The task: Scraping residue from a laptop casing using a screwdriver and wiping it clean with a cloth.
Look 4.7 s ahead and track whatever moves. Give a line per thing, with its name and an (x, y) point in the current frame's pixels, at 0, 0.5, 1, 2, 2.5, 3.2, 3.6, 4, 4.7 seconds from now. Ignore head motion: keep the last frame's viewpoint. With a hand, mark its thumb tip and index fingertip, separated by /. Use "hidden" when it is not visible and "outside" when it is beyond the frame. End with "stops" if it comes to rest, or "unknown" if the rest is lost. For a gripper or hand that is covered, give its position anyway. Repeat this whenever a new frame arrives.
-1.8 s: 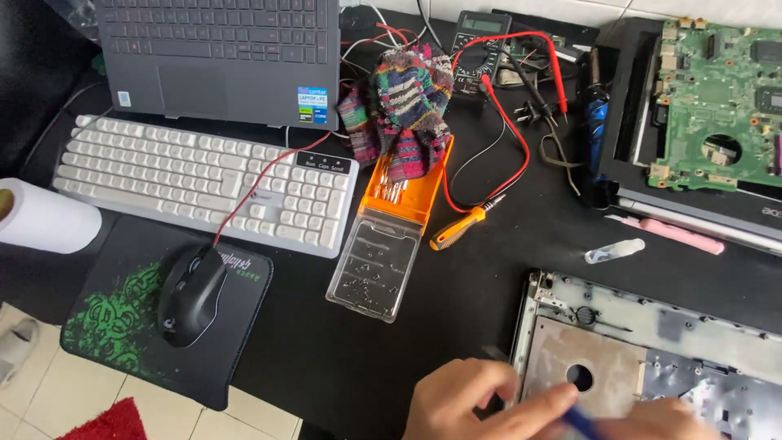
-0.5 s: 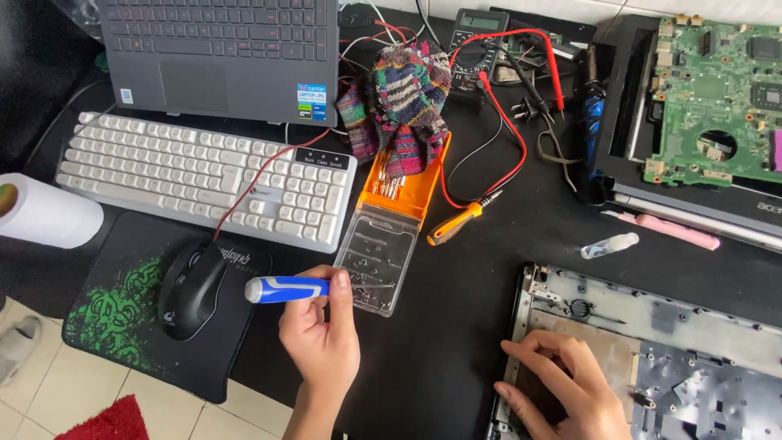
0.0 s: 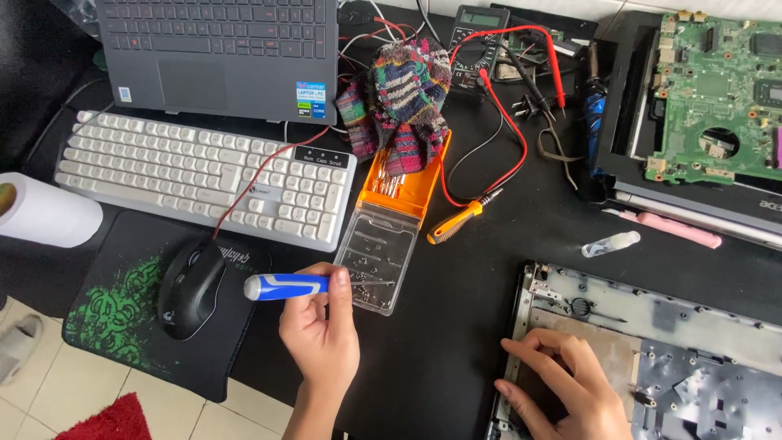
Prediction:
blue and grey screwdriver: (305, 286) (321, 312) (424, 329) (464, 336) (543, 271) (621, 271) (619, 273) (658, 284) (634, 283)
left hand: (345, 282)/(340, 274) (363, 300)/(372, 306) (477, 328)/(478, 334) (514, 345)/(512, 341) (586, 295)/(574, 295) (642, 292)/(598, 296) (641, 293)/(597, 298) (620, 305)/(646, 289) (617, 312)/(604, 310)
right hand: (500, 382)/(502, 348) (507, 362)/(504, 343) (526, 360)/(521, 345) (565, 377)/(546, 367) (649, 335)/(633, 303) (773, 307)/(741, 276) (776, 309)/(748, 277) (777, 314)/(661, 294) (672, 299)/(700, 284)

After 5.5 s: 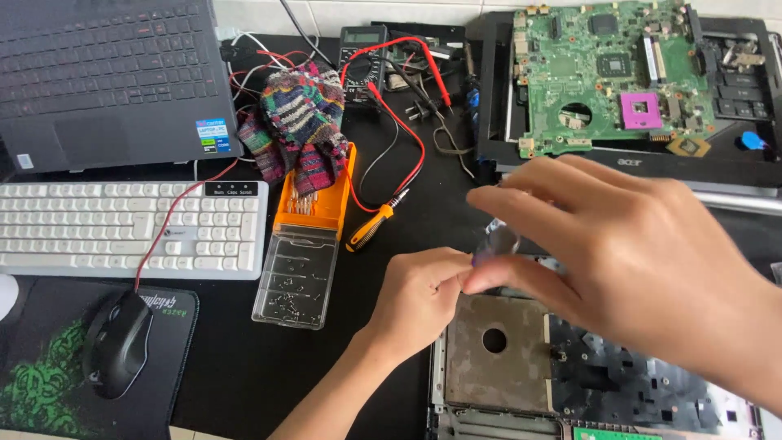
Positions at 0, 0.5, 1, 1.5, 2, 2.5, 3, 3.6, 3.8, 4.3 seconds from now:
blue and grey screwdriver: (490, 247) (489, 248) (482, 256) (481, 261) (483, 261) (488, 262) (492, 274) (485, 268) (497, 261) (486, 261)
left hand: (463, 269)/(485, 275) (477, 273)/(468, 282) (482, 276)/(483, 268) (482, 279)/(489, 268) (484, 270)/(482, 279) (485, 271)/(491, 277) (480, 276)/(501, 284) (466, 305)/(470, 246) stops
right hand: (480, 275)/(480, 212) (462, 272)/(538, 253) (534, 264)/(489, 254) (579, 273)/(486, 266) (579, 259)/(471, 257) (516, 277)/(530, 271) (524, 300)/(510, 268) (519, 279)/(527, 279) (492, 276)/(545, 275) (495, 265)/(521, 264)

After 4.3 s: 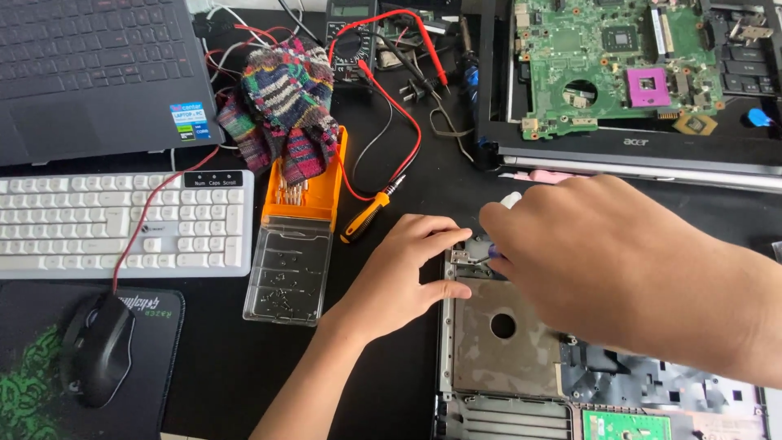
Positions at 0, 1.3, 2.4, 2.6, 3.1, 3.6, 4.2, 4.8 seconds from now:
blue and grey screwdriver: (495, 252) (494, 263) (570, 237) (485, 299) (461, 299) (459, 296) (464, 333) (421, 335)
left hand: (470, 297)/(472, 234) (468, 294)/(471, 235) (459, 290)/(456, 238) (475, 291)/(494, 279) (455, 295)/(464, 288) (461, 285)/(461, 294) (464, 336)/(471, 332) (412, 334)/(429, 328)
right hand: (505, 257)/(533, 255) (489, 281)/(488, 259) (555, 258)/(540, 249) (477, 316)/(484, 294) (492, 317)/(489, 280) (489, 318)/(488, 284) (491, 321)/(488, 286) (551, 349)/(555, 308)

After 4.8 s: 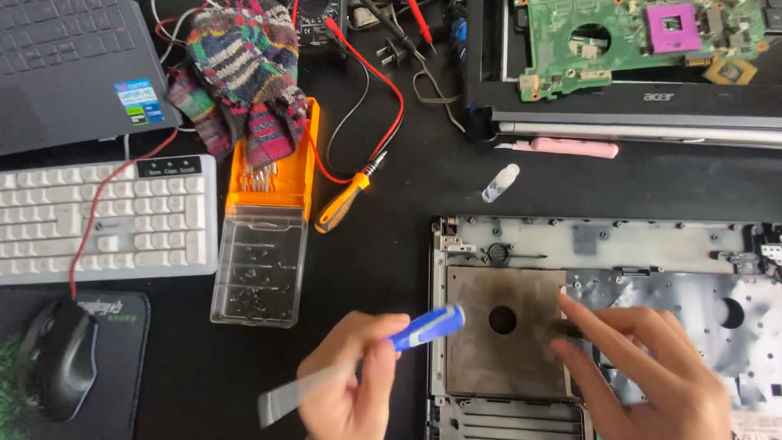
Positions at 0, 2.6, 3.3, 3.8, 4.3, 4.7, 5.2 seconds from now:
blue and grey screwdriver: (397, 341) (429, 354) (436, 347) (439, 354) (441, 348) (440, 348) (438, 335)
left hand: (385, 341)/(408, 330) (416, 367)/(395, 404) (431, 382)/(429, 334) (436, 385)/(431, 361) (440, 370)/(438, 341) (437, 367)/(433, 339) (416, 352)/(432, 327)
right hand: (557, 346)/(561, 299) (589, 336)/(590, 298) (592, 334)/(592, 296) (589, 332)/(589, 296) (589, 331)/(589, 295) (588, 327)/(587, 294) (585, 327)/(581, 298)

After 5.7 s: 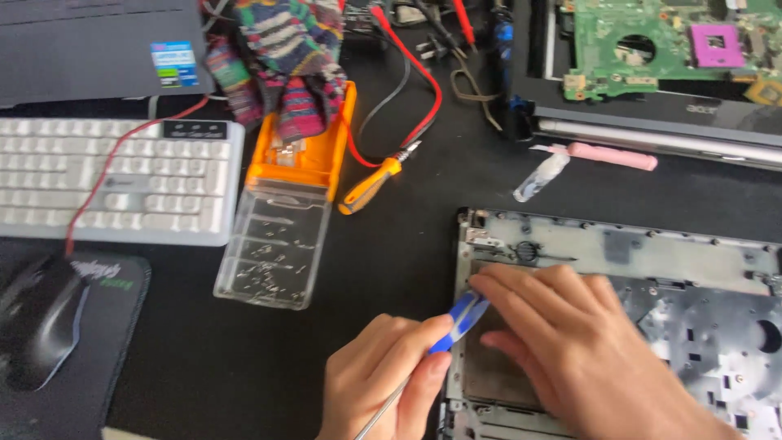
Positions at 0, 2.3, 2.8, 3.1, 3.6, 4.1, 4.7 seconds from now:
blue and grey screwdriver: (442, 341) (698, 215) stops
multicolored striped knit cloth: (283, 64) (259, 3) (492, 277) outside (543, 293) (553, 289) (559, 346)
left hand: (441, 354)/(452, 325) outside outside/(530, 432) outside (532, 364)/(596, 325) (583, 352)/(590, 346) (555, 362)/(565, 373)

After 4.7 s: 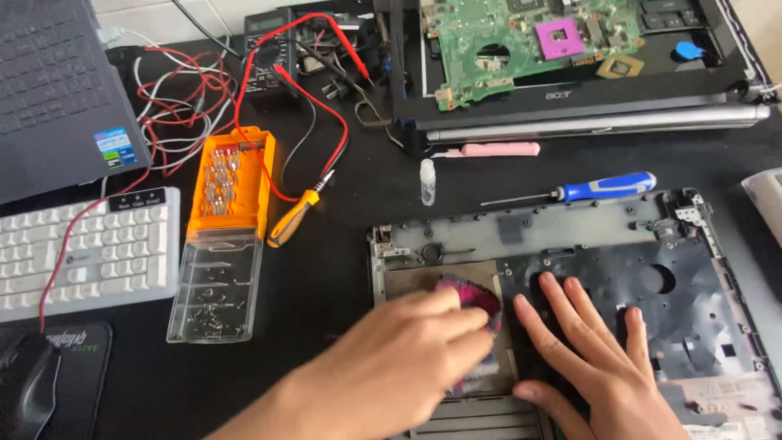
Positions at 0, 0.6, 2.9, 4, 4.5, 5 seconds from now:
multicolored striped knit cloth: (474, 328) (421, 333) (303, 250) (403, 234) (390, 227) hidden
left hand: (450, 342)/(458, 350) (404, 385)/(441, 329) (318, 255)/(331, 236) (447, 268)/(443, 271) (431, 266)/(447, 269) unknown
right hand: (521, 382)/(517, 299) (523, 383)/(519, 301) (538, 298)/(523, 259) (540, 255)/(527, 249) (517, 263)/(521, 249) (532, 259)/(525, 249)

